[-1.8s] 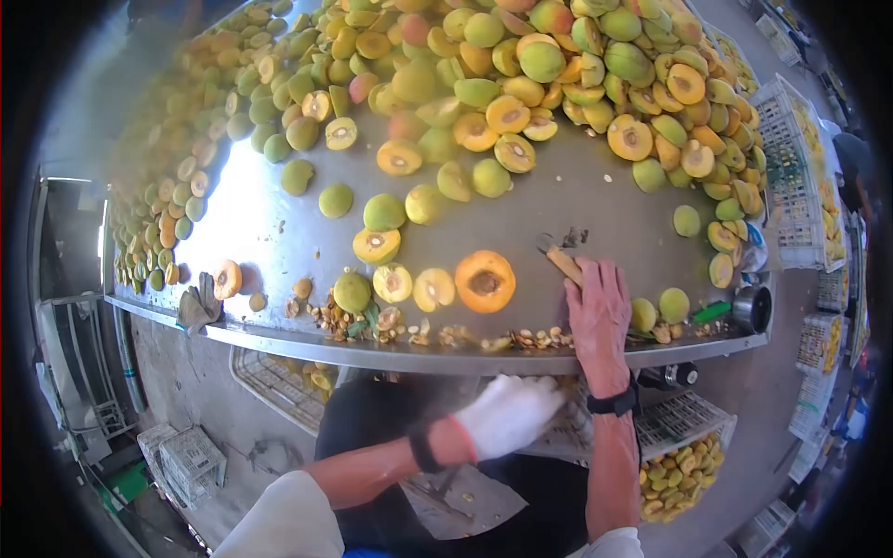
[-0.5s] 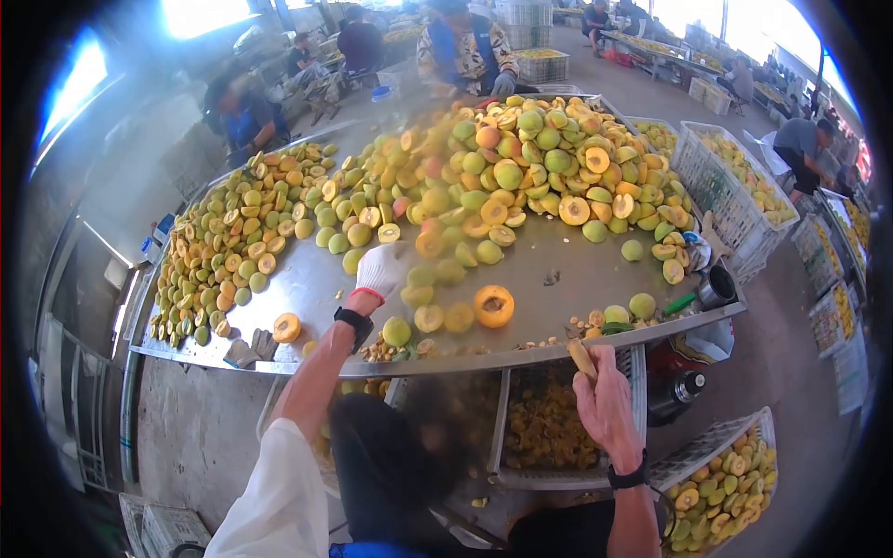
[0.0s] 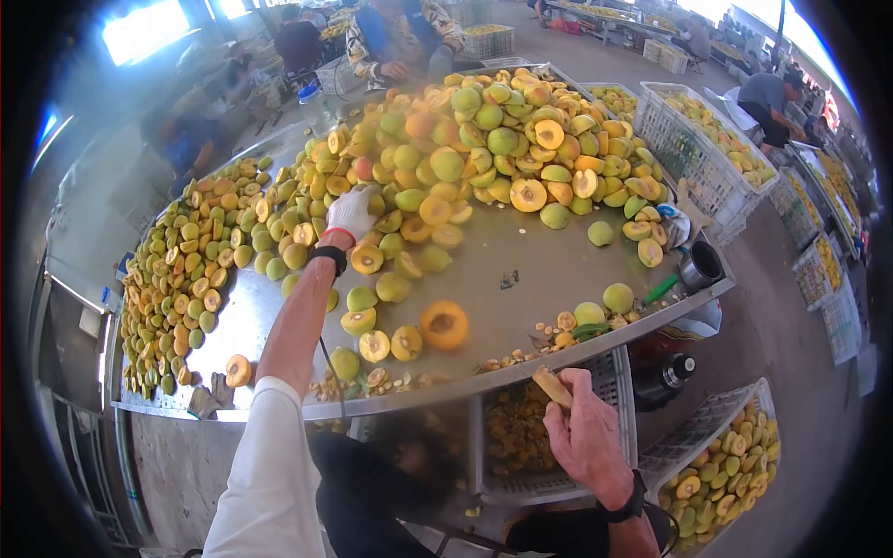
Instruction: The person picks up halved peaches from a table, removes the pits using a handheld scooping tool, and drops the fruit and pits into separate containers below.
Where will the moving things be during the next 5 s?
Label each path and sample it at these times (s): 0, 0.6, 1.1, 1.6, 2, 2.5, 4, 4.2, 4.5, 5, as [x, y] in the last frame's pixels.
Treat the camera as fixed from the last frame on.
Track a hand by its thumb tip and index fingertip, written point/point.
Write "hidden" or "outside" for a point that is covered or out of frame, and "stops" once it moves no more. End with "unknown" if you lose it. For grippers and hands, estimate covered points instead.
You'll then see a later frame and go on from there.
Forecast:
wooden-handled pitting tool: [551, 385] [495, 433] [519, 435] [540, 416] [532, 420] [528, 430] [606, 460] [586, 440] [566, 443] [528, 425]
orange peach half: hidden [373, 305] [482, 417] [512, 402] [512, 410] [516, 422] [450, 460] [303, 477] hidden hidden
left hand: [374, 217]/[378, 192] [380, 338]/[376, 297] [461, 403]/[507, 384] [474, 369]/[526, 357] [476, 391]/[521, 374] [470, 405]/[523, 387] [417, 450]/[458, 422] [282, 463]/[304, 452] [287, 463]/[278, 455] [395, 359]/[387, 340]
right hand: [554, 410]/[565, 382] [493, 452]/[506, 438] [515, 454]/[532, 444] [533, 436]/[549, 427] [516, 436]/[529, 419] [515, 446]/[524, 427] [606, 465]/[576, 495] [563, 465]/[552, 479] [554, 455]/[542, 474] [521, 444]/[518, 438]

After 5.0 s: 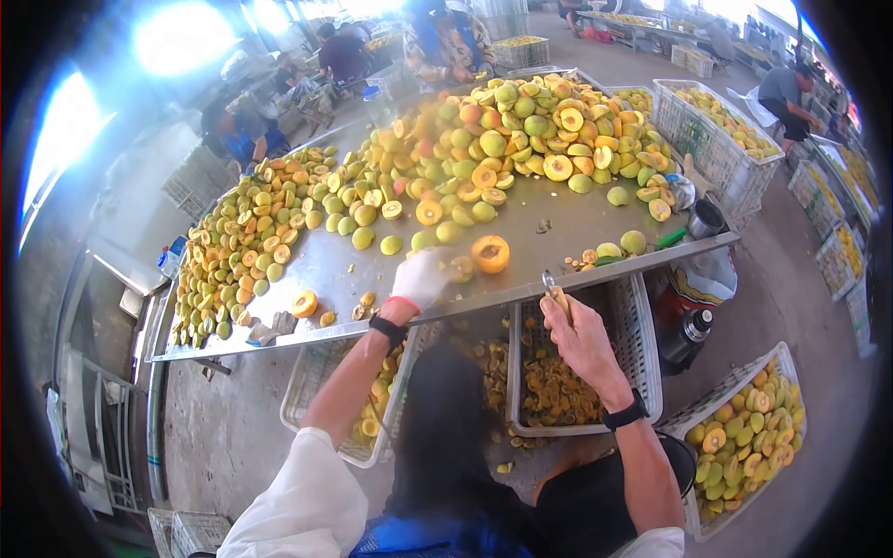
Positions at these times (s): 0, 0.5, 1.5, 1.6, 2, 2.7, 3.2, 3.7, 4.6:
wooden-handled pitting tool: [555, 293] [551, 299] [562, 306] [559, 307] [558, 312] [566, 315] [565, 314] [565, 315] [562, 331]
yellow peach half: [459, 268] [465, 271] [543, 289] [541, 290] [541, 289] [550, 289] [550, 292] [554, 296] [555, 309]
left hand: [451, 273]/[445, 262] [478, 291]/[472, 259] [512, 265]/[550, 275] [513, 263]/[550, 273] [516, 271]/[547, 274] [526, 273]/[553, 272] [528, 272]/[556, 274] [532, 270]/[561, 282] [534, 274]/[567, 292]
right hand: [550, 302]/[549, 313] [538, 307]/[545, 316] [555, 314]/[573, 309] [552, 318]/[568, 316] [549, 319]/[562, 321] [549, 321]/[566, 323] [550, 324]/[563, 328] [554, 328]/[568, 331] [557, 347]/[556, 334]

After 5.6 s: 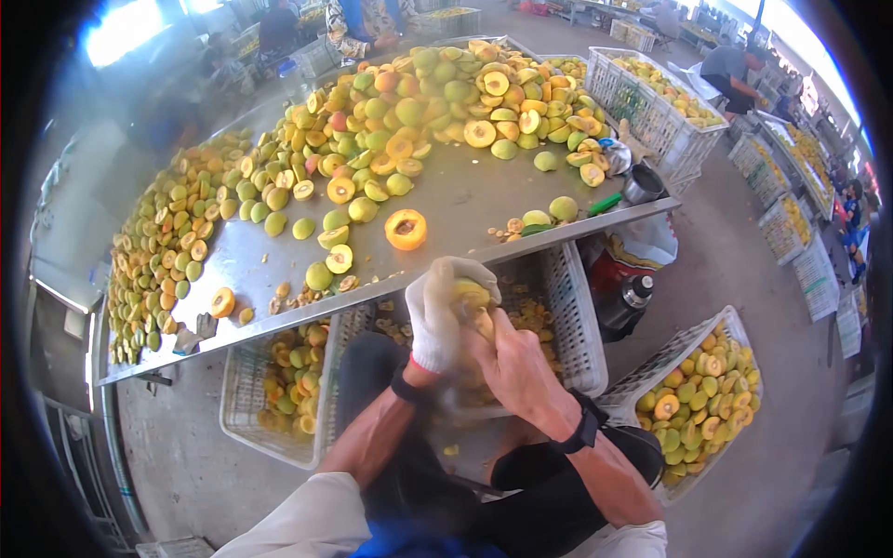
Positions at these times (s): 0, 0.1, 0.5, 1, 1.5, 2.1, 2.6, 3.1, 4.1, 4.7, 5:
wooden-handled pitting tool: [483, 322] [484, 322] [481, 321] [481, 318] [481, 310] [530, 275] [530, 270] [481, 286] [440, 303] [450, 291] [433, 299]
yellow peach half: [469, 294] [470, 293] [471, 297] [474, 294] [470, 286] [404, 281] [266, 354] hidden hidden hidden hidden
green peach half: [318, 275] [318, 275] [318, 275] [318, 275] [318, 275] [318, 275] [318, 275] [319, 275] [413, 272] [436, 271] [426, 281]
left hand: [439, 262]/[480, 283] [442, 262]/[483, 283] [447, 265]/[482, 278] [446, 259]/[476, 266] [428, 249]/[478, 263] [380, 273]/[408, 242] [275, 358]/[265, 349] [301, 284]/[297, 269] [358, 286]/[415, 246] [396, 244]/[441, 243] [387, 250]/[428, 254]
right hand: [468, 336]/[480, 329] [472, 334]/[486, 322] [474, 336]/[486, 322] [477, 335]/[480, 313] [471, 319]/[493, 319] [512, 283]/[520, 284] [516, 278]/[522, 284] [469, 295]/[492, 294] [429, 320]/[450, 311] [437, 303]/[459, 304] [425, 321]/[433, 301]

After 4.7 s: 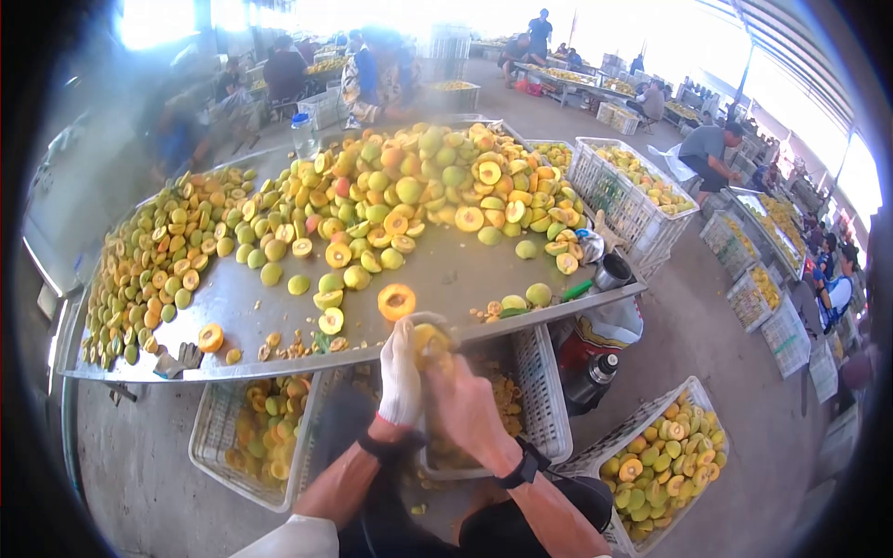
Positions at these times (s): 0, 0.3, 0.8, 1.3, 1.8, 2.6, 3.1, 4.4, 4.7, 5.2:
wooden-handled pitting tool: [442, 361] [428, 366] [447, 392] [450, 400] [457, 401] [488, 349] [458, 369] stops
green peach half: [427, 343] [418, 351] [431, 365] [429, 377] [434, 372] [243, 389] hidden hidden hidden hidden
yellow-green peach half: [331, 321] [331, 321] [331, 321] [331, 321] [331, 321] [331, 321] [332, 319] [448, 351] stops
left hand: [403, 318]/[439, 321] [396, 322]/[429, 329] [421, 339]/[447, 355] [443, 350]/[462, 369] [442, 344]/[471, 363] [249, 383]/[252, 374] [325, 324]/[314, 318] [436, 316]/[471, 335] [423, 317]/[462, 331] [421, 325]/[459, 331]
right hand: [431, 370]/[448, 373] [421, 384]/[427, 368] [433, 401]/[432, 397] [445, 411]/[441, 410] [452, 409]/[462, 443] [485, 359]/[471, 390] [455, 377]/[451, 384] [462, 378]/[475, 379] [453, 376]/[467, 375] [455, 381]/[462, 367]

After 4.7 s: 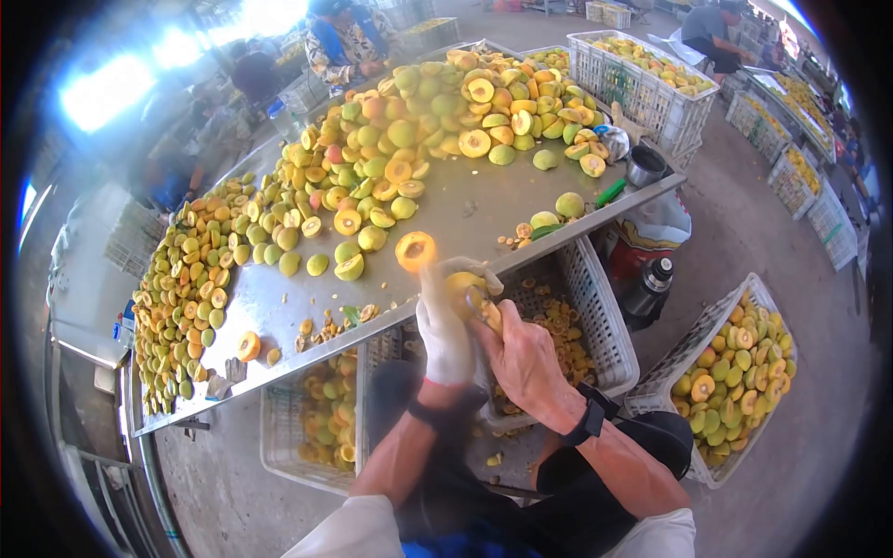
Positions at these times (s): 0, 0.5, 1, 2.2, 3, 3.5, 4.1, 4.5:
wooden-handled pitting tool: [488, 312] [490, 317] [494, 318] [500, 337] [525, 328] [529, 374] [527, 356] [490, 348]
yellow-green peach half: [465, 293] [465, 296] [471, 298] [494, 315] [401, 286] hidden hidden hidden
green peach half: [346, 252] [346, 252] [346, 252] [346, 252] [346, 252] [346, 252] [348, 247] [330, 245]
peach pit: hidden hidden hidden hidden [512, 316] [520, 366] hidden hidden
left hand: [421, 266]/[476, 270] [420, 276]/[471, 271] [426, 276]/[478, 276] [470, 275]/[509, 302] [354, 267]/[400, 250] [291, 400]/[287, 393] [354, 254]/[341, 239] [326, 249]/[333, 236]
right hand: [478, 325]/[495, 320] [481, 330]/[488, 311] [476, 335]/[485, 311] [488, 353]/[499, 359] [512, 341]/[537, 356] [531, 387]/[543, 381] [535, 372]/[544, 355] [499, 367]/[507, 350]

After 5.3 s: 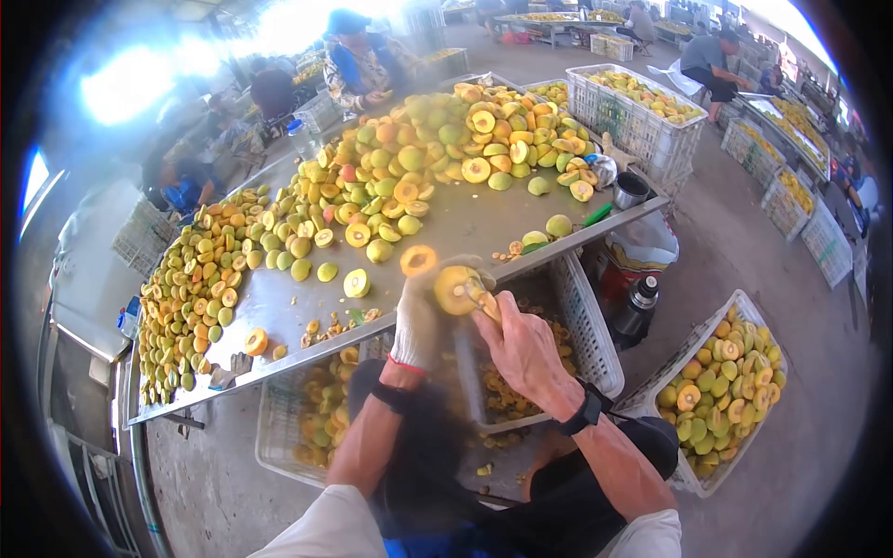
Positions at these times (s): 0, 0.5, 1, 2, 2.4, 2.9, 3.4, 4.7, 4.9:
wooden-handled pitting tool: [484, 301] [472, 314] [476, 325] [486, 335] [498, 341] [508, 338] hidden [506, 359] [511, 356]
green peach half: [456, 289] [450, 291] [459, 300] [481, 314] [493, 318] [420, 303] hidden hidden hidden
left hand: [444, 267]/[472, 266] [411, 270]/[459, 270] [420, 281]/[465, 278] [464, 277]/[494, 300] [472, 281]/[506, 309] [385, 279]/[429, 280] [307, 389]/[311, 387] stops
right hand: [482, 316]/[501, 318] [467, 328]/[456, 307] [466, 337]/[466, 321] [478, 343]/[486, 355] [490, 346]/[511, 382] [495, 352]/[511, 360] [544, 420]/[549, 410] [516, 373]/[521, 361] [521, 368]/[526, 358]

